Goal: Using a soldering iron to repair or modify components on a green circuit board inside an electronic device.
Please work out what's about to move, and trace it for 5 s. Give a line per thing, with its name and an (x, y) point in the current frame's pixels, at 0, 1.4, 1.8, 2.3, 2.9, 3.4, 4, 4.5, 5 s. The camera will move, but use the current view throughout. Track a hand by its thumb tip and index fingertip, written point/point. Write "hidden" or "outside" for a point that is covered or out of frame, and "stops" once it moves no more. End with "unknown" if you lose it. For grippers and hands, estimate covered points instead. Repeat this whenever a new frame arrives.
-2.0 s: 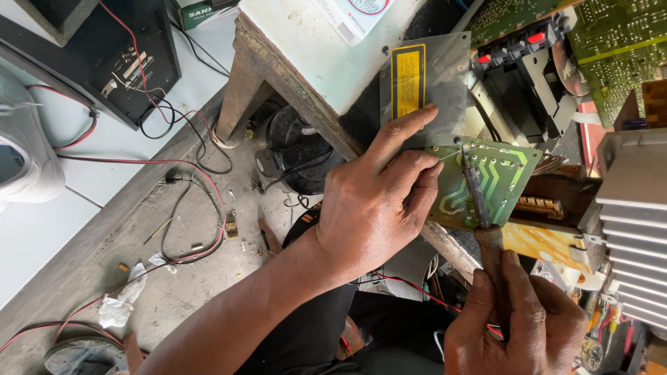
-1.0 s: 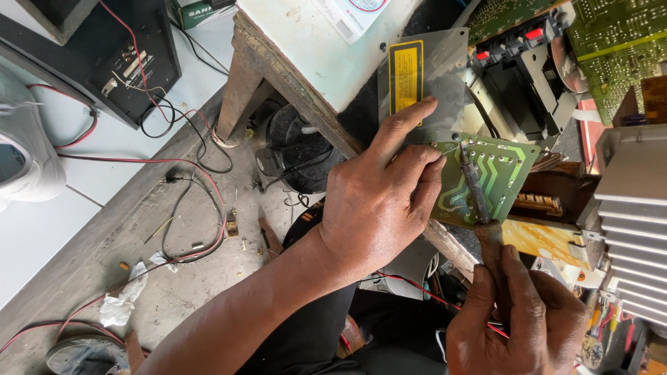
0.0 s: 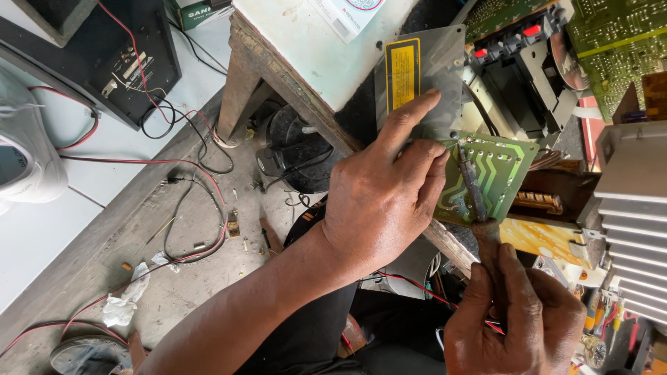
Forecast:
small spool of solder wire: hidden (380, 105) (380, 91) stops
left hand: (444, 157)/(441, 154) (430, 60)/(431, 59) (429, 43)/(427, 51) (426, 48)/(424, 53) (426, 47)/(425, 58) (425, 52)/(421, 61) (426, 53)/(423, 59) (427, 55)/(423, 58) (422, 50)/(420, 62)

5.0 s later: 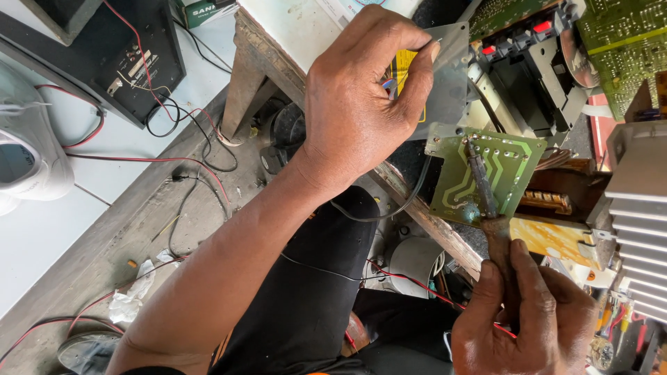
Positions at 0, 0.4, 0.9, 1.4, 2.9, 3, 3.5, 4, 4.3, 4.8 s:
small spool of solder wire: (389, 86) (388, 87) (388, 86) (387, 85) (379, 111) (374, 150) (390, 184) hidden hidden hidden
left hand: (428, 45)/(425, 57) (430, 47)/(428, 56) (427, 46)/(426, 54) (427, 46)/(424, 58) (428, 70)/(420, 87) (430, 110)/(420, 122) (421, 159)/(416, 162) (432, 156)/(430, 160) (444, 159)/(444, 150) (447, 159)/(449, 148)

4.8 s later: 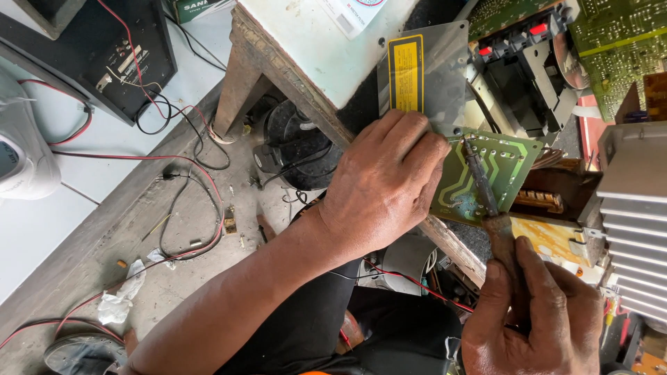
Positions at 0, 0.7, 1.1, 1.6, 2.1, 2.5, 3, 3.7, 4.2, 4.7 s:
wooden-handled soldering iron: (498, 226) (498, 225) (499, 224) (498, 224) (498, 225) (512, 227) (494, 228) (501, 226) (510, 229) (504, 225)
left hand: (445, 159)/(447, 148) (452, 158)/(451, 147) (456, 151)/(454, 144) (419, 64)/(421, 80) (421, 55)/(415, 73) (412, 52)/(414, 75) (417, 52)/(413, 72) stops
right hand: (499, 260)/(523, 247) (499, 258)/(525, 246) (501, 258)/(523, 244) (501, 256)/(523, 245) (499, 260)/(523, 244) (510, 261)/(541, 250) (498, 261)/(522, 247) (503, 259)/(525, 246) (509, 262)/(539, 249) (507, 259)/(531, 245)

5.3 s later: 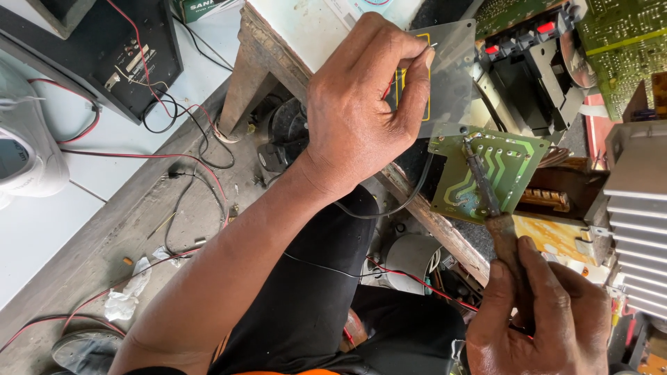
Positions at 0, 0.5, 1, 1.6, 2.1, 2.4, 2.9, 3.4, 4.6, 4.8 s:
wooden-handled soldering iron: (500, 225) (510, 223) (501, 227) (512, 224) (505, 225) (510, 224) (513, 224) (516, 223) (523, 234) (520, 233)
small spool of solder wire: (388, 92) (388, 92) (388, 92) (387, 93) (388, 92) (388, 93) (387, 92) (387, 92) (382, 98) (384, 120)
left hand: (421, 49)/(417, 69) (421, 49)/(417, 69) (421, 49)/(417, 69) (421, 49)/(419, 68) (424, 50)/(418, 71) (421, 49)/(417, 69) (421, 49)/(415, 70) (421, 51)/(417, 71) (415, 74)/(409, 80) (416, 134)/(422, 137)
right hand: (502, 258)/(527, 245) (510, 260)/(538, 246) (503, 262)/(527, 246) (512, 258)/(541, 247) (508, 260)/(533, 246) (511, 259)/(537, 246) (513, 260)/(539, 245) (517, 263)/(541, 246) (520, 274)/(555, 259) (522, 271)/(550, 255)

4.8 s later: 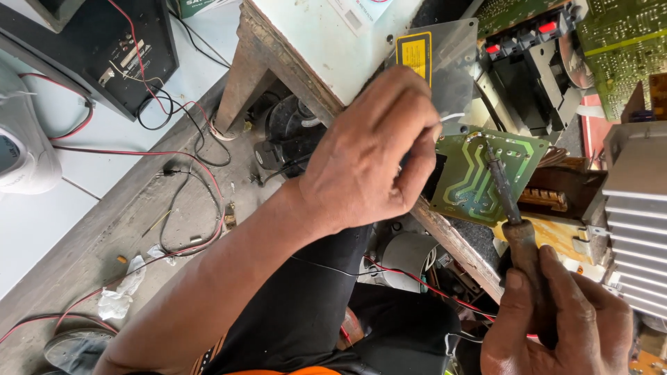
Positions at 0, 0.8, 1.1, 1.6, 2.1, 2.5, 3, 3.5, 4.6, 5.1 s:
wooden-handled soldering iron: (519, 232) (524, 242) (523, 247) (480, 256) (496, 274) (542, 256) (513, 232) (499, 225) (502, 223) (504, 224)
small spool of solder wire: (387, 119) (392, 201) (426, 287) (427, 275) (410, 253) (404, 268) hidden hidden hidden (402, 215)
left hand: (417, 133)/(424, 136) (440, 194)/(434, 199) (474, 284)/(468, 285) (430, 291)/(460, 248) (421, 260)/(440, 232) (444, 267)/(451, 262) (433, 153)/(427, 157) (441, 160)/(440, 153) (453, 159)/(455, 145) (443, 203)/(443, 179)
right hand: (521, 270)/(549, 254) (523, 281)/(544, 252) (484, 287)/(498, 270) (446, 288)/(479, 266) (456, 290)/(478, 288) (499, 275)/(536, 270) (510, 263)/(536, 259) (496, 254)/(520, 250) (505, 251)/(524, 248) (507, 250)/(524, 246)

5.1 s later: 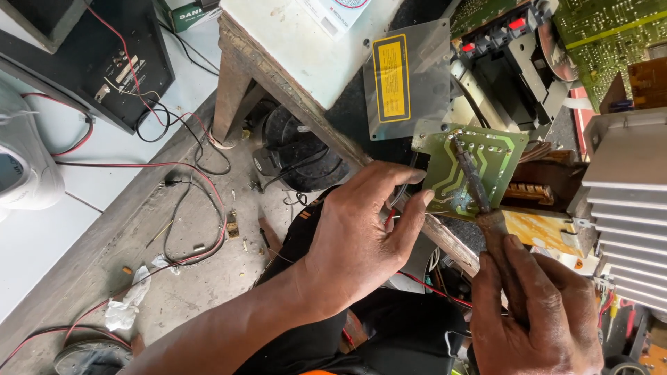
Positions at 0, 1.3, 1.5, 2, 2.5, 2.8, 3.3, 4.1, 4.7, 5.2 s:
wooden-handled soldering iron: (491, 221) (540, 263) (542, 263) (549, 242) (528, 234) (533, 232) (525, 221) stops
small spool of solder wire: (387, 217) (413, 189) (425, 180) (424, 163) (419, 169) stops
small green circuit board: (470, 172) (481, 172) (488, 171) (486, 164) (487, 166) (490, 166) (486, 166) stops
translucent plastic sheet with yellow label: (407, 79) (454, 56) (476, 47) (458, 44) (446, 60) (471, 39) stops
left hand: (426, 203)/(425, 179) (462, 186)/(463, 159) (473, 184)/(478, 160) (469, 173)/(471, 141) (463, 181)/(455, 170) (465, 177)/(478, 123) (463, 179)/(470, 123) stops
right hand: (495, 247)/(511, 243) (533, 291)/(565, 291) (535, 299)/(567, 287) (535, 277)/(573, 272) (515, 267)/(549, 263) (523, 266)/(554, 264) (516, 255)/(546, 253) stops

